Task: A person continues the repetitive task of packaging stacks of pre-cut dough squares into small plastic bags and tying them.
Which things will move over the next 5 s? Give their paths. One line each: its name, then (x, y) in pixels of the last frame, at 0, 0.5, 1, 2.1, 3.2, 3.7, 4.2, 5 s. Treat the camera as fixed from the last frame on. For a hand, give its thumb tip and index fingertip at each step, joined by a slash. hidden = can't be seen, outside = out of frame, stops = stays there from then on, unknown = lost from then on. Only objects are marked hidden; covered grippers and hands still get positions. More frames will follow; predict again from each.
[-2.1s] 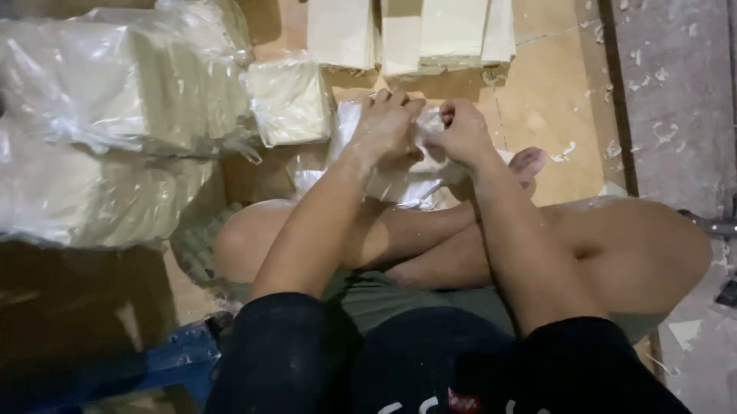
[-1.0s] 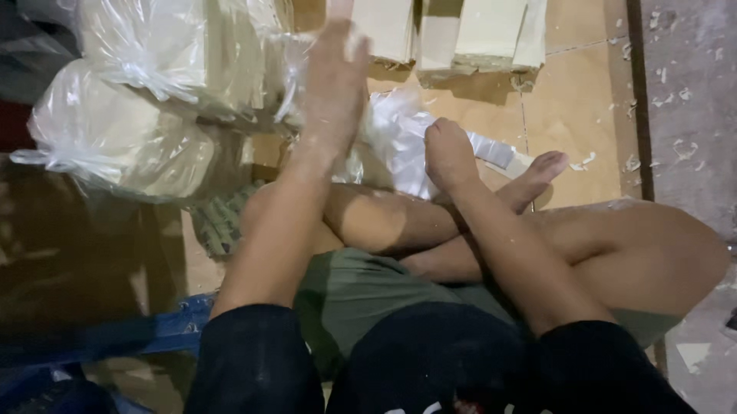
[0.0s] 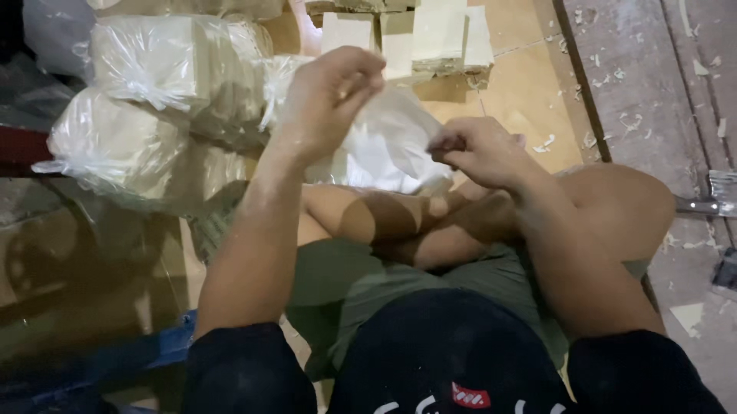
small clear plastic bag: (386, 138) (408, 131) (420, 128) (446, 125) (445, 132) (440, 123) (444, 140) (446, 148)
stack of dough squares: (348, 31) (348, 31) (348, 31) (348, 31) (366, 53) (369, 44) (368, 28) (440, 160)
left hand: (378, 80)/(376, 85) (326, 60)/(329, 70) (400, 142)/(382, 118) (384, 53)/(382, 55) (376, 42)/(326, 30) (379, 43)/(351, 26) (387, 32)/outside (433, 163)/(444, 139)
right hand: (435, 158)/(430, 147) (530, 152)/(495, 143) (461, 148)/(453, 154) (493, 125)/(481, 107) (471, 121)/(476, 139) (464, 117)/(465, 128) (472, 117)/(482, 127) (466, 143)/(474, 172)

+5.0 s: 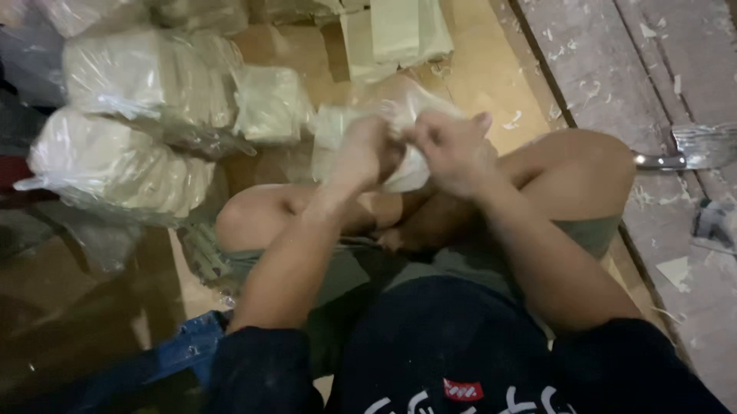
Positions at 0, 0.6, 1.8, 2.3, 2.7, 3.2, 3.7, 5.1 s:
small clear plastic bag: (403, 127) (383, 117) (385, 131) (385, 131) (376, 121) (383, 122) (381, 132) (385, 135)
stack of dough squares: (401, 140) (390, 121) (389, 142) (386, 140) (378, 132) (385, 128) (382, 138) (386, 140)
left hand: (396, 145)/(403, 121) (361, 113)/(361, 100) (378, 118)/(405, 93) (382, 124)/(381, 123) (386, 102)/(390, 108) (375, 139)/(368, 96) (388, 135)/(378, 115) (381, 111)/(383, 115)
right hand: (414, 115)/(429, 143) (393, 151)/(384, 164) (384, 111)/(385, 107) (393, 121)/(390, 109) (387, 112)/(385, 96) (429, 95)/(426, 80) (393, 112)/(390, 116) (389, 104)/(383, 95)

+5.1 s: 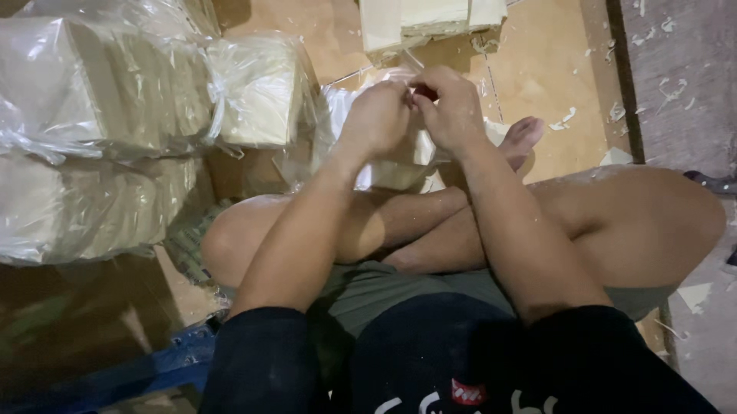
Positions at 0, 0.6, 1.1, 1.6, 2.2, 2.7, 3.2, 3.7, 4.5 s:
small clear plastic bag: (409, 140) (403, 130) (396, 142) (331, 79) outside stops
stack of dough squares: (409, 144) (403, 134) (397, 145) (331, 81) outside stops
small clear plastic bag: hidden hidden hidden (374, 119) (371, 108) (415, 198) (474, 281) (432, 215) (400, 274)
left hand: (405, 102)/(406, 104) (399, 122)/(403, 88) (403, 141)/(406, 112) unknown
right hand: (417, 95)/(411, 82) (423, 114)/(432, 87) (406, 132)/(410, 103) (392, 133)/(400, 103) (394, 101)/(402, 101) (422, 225)/(469, 155) (594, 278)/(532, 267) (473, 207)/(507, 176) (467, 253)/(504, 283)

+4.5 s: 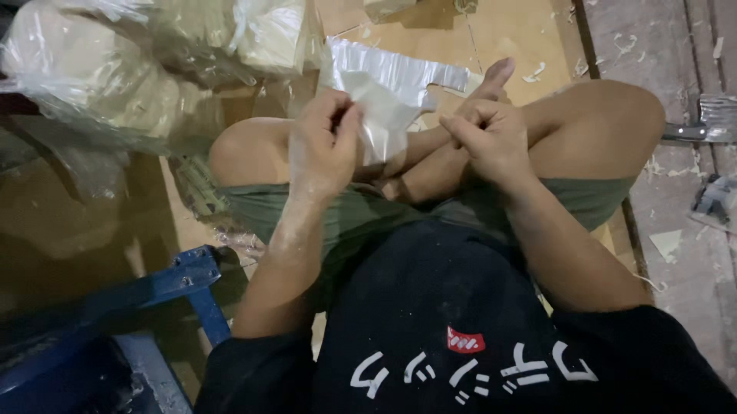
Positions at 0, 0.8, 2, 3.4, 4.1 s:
small clear plastic bag: (380, 121) (408, 109) (418, 62) (449, 84) (397, 43)
stack of dough squares: hidden hidden outside (439, 79) (402, 43)
left hand: (360, 112)/(361, 116) (358, 96)/(360, 108) outside (422, 109)/(453, 61) (404, 51)/(375, 20)
right hand: (439, 118)/(470, 140) (469, 126)/(473, 115) (436, 65)/(461, 82) (469, 21)/(467, 57) (405, 82)/(395, 98)

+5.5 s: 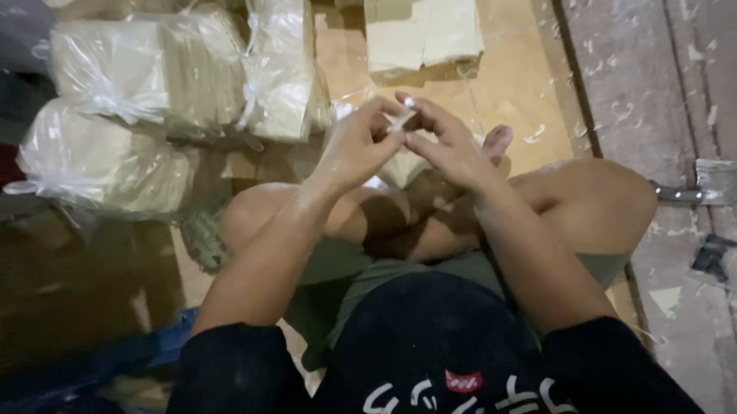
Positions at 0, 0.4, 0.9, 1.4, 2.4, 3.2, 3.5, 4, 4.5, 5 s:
small clear plastic bag: (401, 155) (406, 161) (402, 144) (400, 139) (404, 130) (403, 131) (407, 131) (402, 142) (275, 93) (275, 87)
stack of dough squares: (401, 161) (406, 164) (402, 146) (400, 142) (404, 133) (403, 134) (407, 134) (402, 145) (275, 93) (275, 87)
left hand: (408, 138)/(407, 127) (402, 135)/(399, 142) (407, 100)/(400, 114) (405, 145)/(402, 90) (376, 92)/(376, 99) (396, 99)/(403, 102) (408, 106)/(401, 101) (405, 132)/(397, 109) (241, 91)/(232, 28) (281, 120)/(256, 79)
right hand: (404, 137)/(396, 104) (416, 133)/(422, 116) (419, 105)/(412, 102) (411, 101)/(405, 88) (422, 103)/(430, 106) (406, 98)/(402, 87) (431, 102)/(430, 108) (405, 124)/(411, 96) (385, 159)/(387, 140) (396, 149)/(398, 142)

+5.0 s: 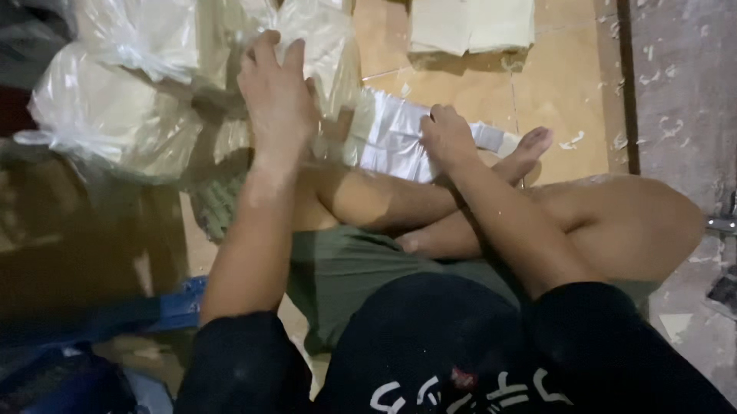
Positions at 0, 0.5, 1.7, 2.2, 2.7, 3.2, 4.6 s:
small clear plastic bag: (397, 136) (414, 119) (492, 138) (467, 121) (589, 90) (572, 72) (568, 191)
stack of dough squares: (440, 26) (440, 26) (440, 26) (440, 26) (440, 26) (451, 23) (561, 171)
left hand: (323, 98)/(303, 50) (418, 113)/(400, 62) (507, 169)/(495, 134) (412, 96)/(419, 95) (378, 128)/(374, 128) (454, 6)/(414, 10) (531, 193)/(579, 153)
right hand: (428, 141)/(431, 134) (443, 128)/(447, 128) (499, 119)/(494, 140) (523, 153)/(528, 165) (659, 94)/(669, 92) (584, 80)/(574, 100) (646, 97)/(631, 137)

